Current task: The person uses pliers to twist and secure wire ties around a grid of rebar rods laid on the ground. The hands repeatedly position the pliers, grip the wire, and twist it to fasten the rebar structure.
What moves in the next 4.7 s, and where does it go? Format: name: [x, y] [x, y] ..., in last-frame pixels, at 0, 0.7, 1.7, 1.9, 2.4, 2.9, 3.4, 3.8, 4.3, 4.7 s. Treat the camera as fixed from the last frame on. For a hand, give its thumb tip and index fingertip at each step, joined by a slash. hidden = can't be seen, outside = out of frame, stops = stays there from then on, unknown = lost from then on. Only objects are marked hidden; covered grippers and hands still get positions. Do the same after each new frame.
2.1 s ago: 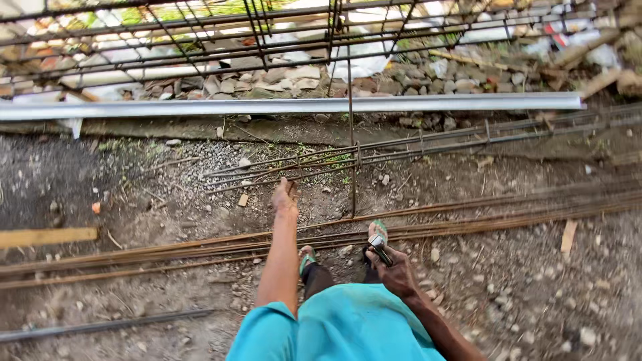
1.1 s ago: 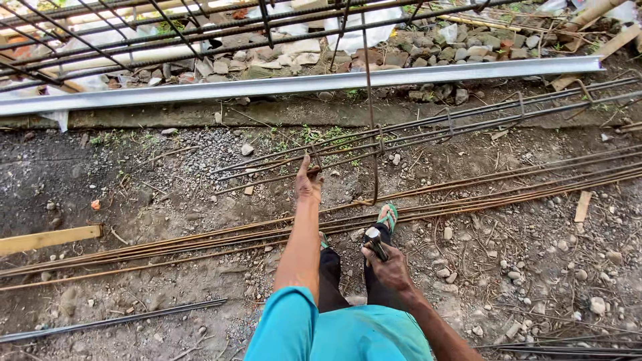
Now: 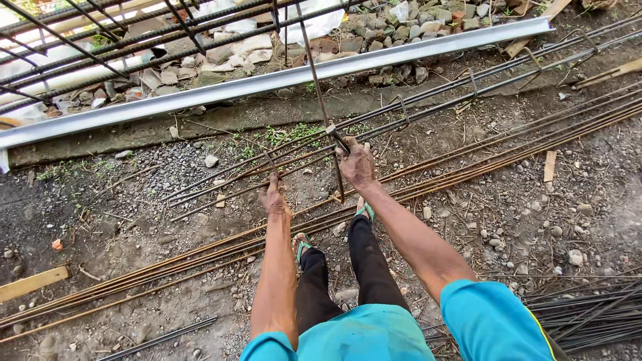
red-handled pliers: [342, 144] [360, 137] [328, 204] [314, 196] [304, 187] [297, 195] [297, 193] [297, 191] stops
narrow rebar cage with stirrups: [404, 112] [405, 114] [386, 123] [380, 124] stops
left hand: [273, 173]/[271, 179] [283, 175]/[275, 179] [279, 184]/[277, 187] [278, 182]/[279, 184] [274, 179]/[278, 179] [269, 174]/[274, 178] [266, 176]/[271, 180] [275, 185]/[275, 191] [283, 182]/[278, 181] [279, 178]/[278, 185]
right hand: [338, 149]/[342, 144] [358, 140]/[357, 137] [314, 206]/[315, 203] [301, 198]/[300, 193] [290, 191]/[289, 186] [276, 187]/[285, 192] [278, 186]/[287, 194] [274, 186]/[283, 190] [281, 188]/[283, 186] [285, 189]/[286, 185]

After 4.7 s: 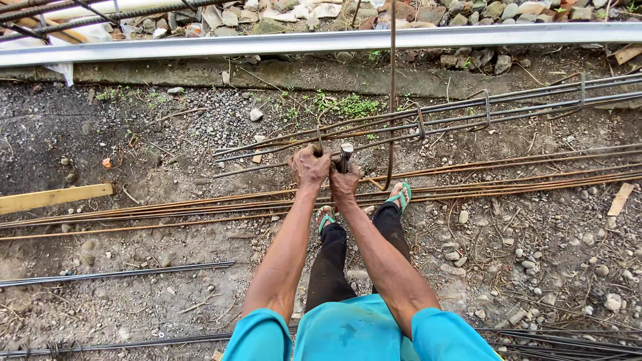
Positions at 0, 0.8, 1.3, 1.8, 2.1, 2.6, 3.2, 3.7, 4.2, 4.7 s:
red-handled pliers: [343, 163] [346, 162] [347, 161] [333, 166] [348, 174] [327, 191] [337, 195] [339, 196] [341, 202] [341, 194]
left hand: [326, 150]/[323, 156] [328, 151]/[323, 149] [325, 152]/[326, 159] [325, 153]/[325, 160] [329, 154]/[323, 162] [324, 164]/[318, 164] [325, 153]/[325, 158] [325, 175]/[322, 177] [322, 178]/[322, 184] [342, 165]/[336, 169]
right hand: [328, 161]/[330, 158] [331, 158]/[333, 160] [326, 156]/[333, 161] [320, 163]/[328, 165] [335, 168]/[335, 170] [325, 174]/[326, 178] [322, 187]/[321, 188] [330, 203]/[328, 192] [332, 200]/[333, 193] [334, 197]/[339, 186]

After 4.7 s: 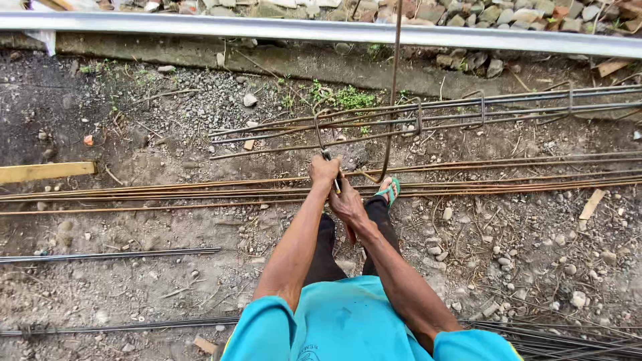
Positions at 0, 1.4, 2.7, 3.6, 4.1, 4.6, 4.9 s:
red-handled pliers: [337, 187] [338, 185] [472, 209] [496, 212] [484, 207] [485, 213] [478, 210]
narrow rebar cage with stirrups: [445, 114] [445, 114] [445, 114] [463, 106] [460, 111] stops
left hand: [339, 158]/[333, 162] [354, 164]/[351, 171] [459, 185]/[475, 186] [398, 145]/[405, 126] [416, 132]/[405, 134] [337, 143]/[319, 111] [330, 154]/[316, 114]
right hand: [331, 189]/[336, 179] [328, 211]/[335, 214] [467, 217]/[461, 211] [480, 215]/[474, 209] [468, 208]/[463, 205] [476, 220]/[469, 214] [465, 216]/[459, 213]

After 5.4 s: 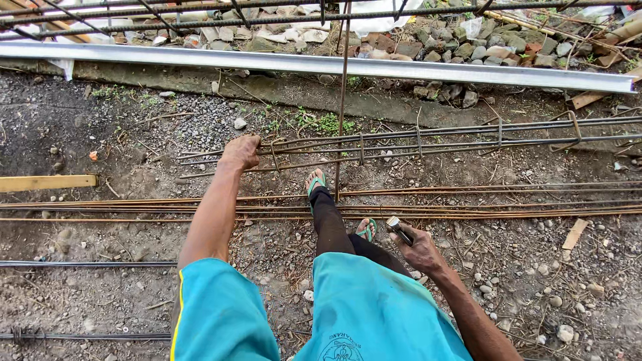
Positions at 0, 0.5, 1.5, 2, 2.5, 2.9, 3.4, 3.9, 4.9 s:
red-handled pliers: [401, 232] [396, 223] [408, 224] [407, 222] [402, 216] [399, 194] [398, 190] [372, 197] [365, 195]
narrow rebar cage with stirrups: [417, 141] [416, 147] [415, 141] [415, 146] [414, 151] [412, 156] stops
left hand: [254, 159]/[256, 150] [257, 155]/[260, 149] [350, 157]/[354, 152] [349, 171]/[352, 169] [358, 174]/[358, 173] [352, 171]/[354, 168] [359, 171]/[358, 165] [351, 163]/[354, 160] [348, 175]/[347, 167]
right hand: [388, 236]/[387, 234] [385, 226]/[381, 223] [397, 229]/[394, 224] [398, 229]/[395, 224] [385, 210]/[380, 198] [378, 199]/[372, 183] [382, 195]/[372, 179] [364, 178]/[365, 184] [357, 173]/[359, 184]

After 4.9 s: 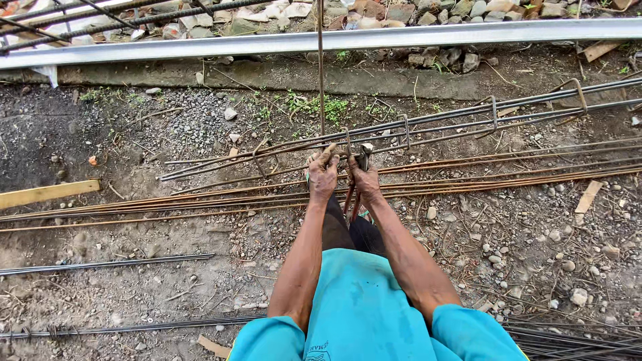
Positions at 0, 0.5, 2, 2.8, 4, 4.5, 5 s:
left hand: [337, 160]/[335, 150] [335, 170]/[299, 146] [344, 150]/[341, 156] [339, 155]/[334, 159] [338, 161]/[338, 163] [343, 162]/[340, 161] [340, 154]/[336, 154]

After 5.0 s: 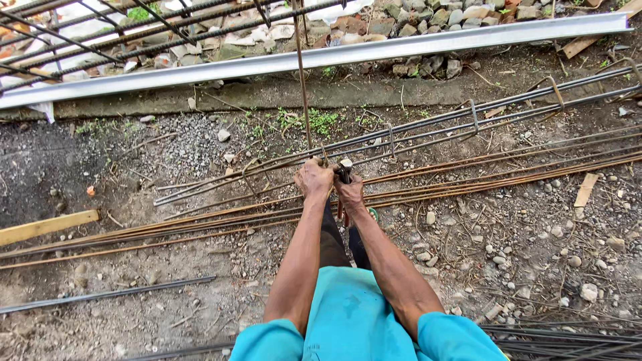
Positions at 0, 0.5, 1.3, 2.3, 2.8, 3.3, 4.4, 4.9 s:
red-handled pliers: [344, 178] [349, 174] [348, 174] [356, 186] stops

